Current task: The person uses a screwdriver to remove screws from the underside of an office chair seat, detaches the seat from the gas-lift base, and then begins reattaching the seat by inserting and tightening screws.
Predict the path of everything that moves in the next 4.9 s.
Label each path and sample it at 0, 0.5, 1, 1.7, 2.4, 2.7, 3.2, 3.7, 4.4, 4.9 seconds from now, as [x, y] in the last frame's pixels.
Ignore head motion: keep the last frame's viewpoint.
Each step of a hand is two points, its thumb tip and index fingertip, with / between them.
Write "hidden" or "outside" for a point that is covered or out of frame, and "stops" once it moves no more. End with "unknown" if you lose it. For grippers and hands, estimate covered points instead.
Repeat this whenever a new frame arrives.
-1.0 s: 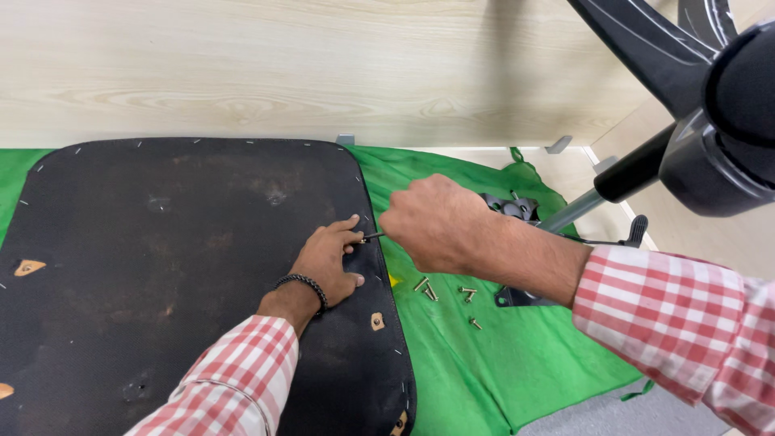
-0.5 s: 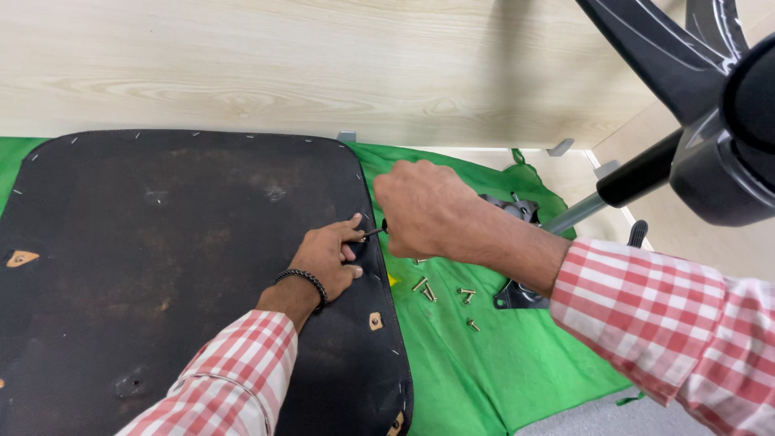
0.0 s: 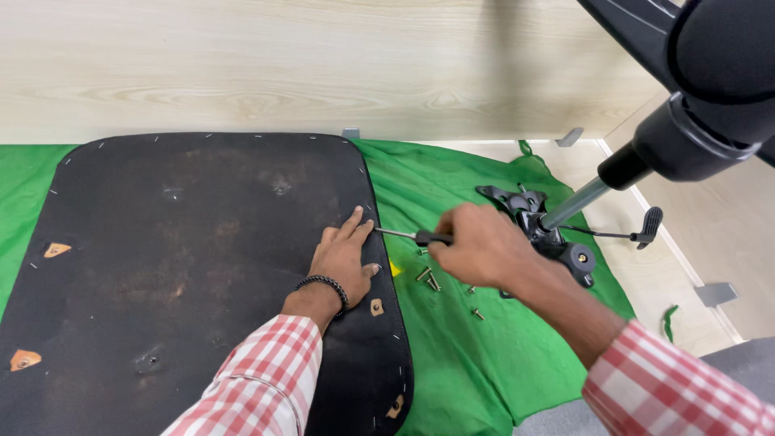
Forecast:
black-handled screwdriver: [426, 237] [485, 301] [476, 293] [464, 298] [464, 297] [468, 284] [462, 268] [447, 303] [453, 314] [455, 312]
small metal screw: hidden hidden hidden hidden hidden [421, 265] [348, 257] [355, 280] [374, 293] [371, 292]
left hand: [374, 271]/[368, 223] [417, 302]/[412, 270] [427, 309]/[422, 290] [423, 276]/[418, 261] [425, 286]/[419, 268] [425, 265]/[420, 259] [353, 258]/[349, 251] [353, 282]/[360, 273] [366, 296]/[374, 285] [373, 301]/[375, 279]
right hand: [436, 249]/[445, 242] [481, 322]/[488, 311] [473, 317]/[489, 296] [468, 322]/[477, 299] [468, 321]/[476, 300] [470, 306]/[477, 291] [463, 285]/[475, 268] [454, 315]/[480, 296] [455, 321]/[484, 294] [457, 321]/[486, 290]

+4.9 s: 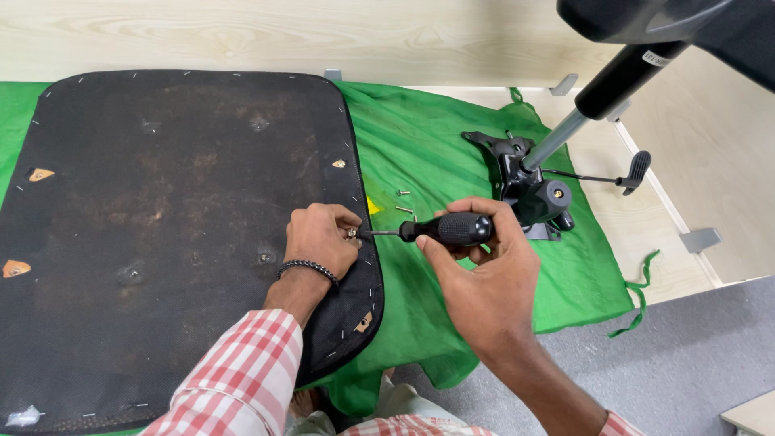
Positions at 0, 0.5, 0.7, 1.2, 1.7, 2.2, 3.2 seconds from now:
black-handled screwdriver: [421, 231] [409, 223] [408, 221] [388, 192] [379, 200] [382, 175] [371, 184]
right hand: [423, 240]/[451, 210] [407, 233]/[434, 200] [407, 231]/[433, 198] [396, 206]/[403, 166] [344, 193]/[387, 188] [368, 198]/[374, 151] [355, 203]/[354, 180]

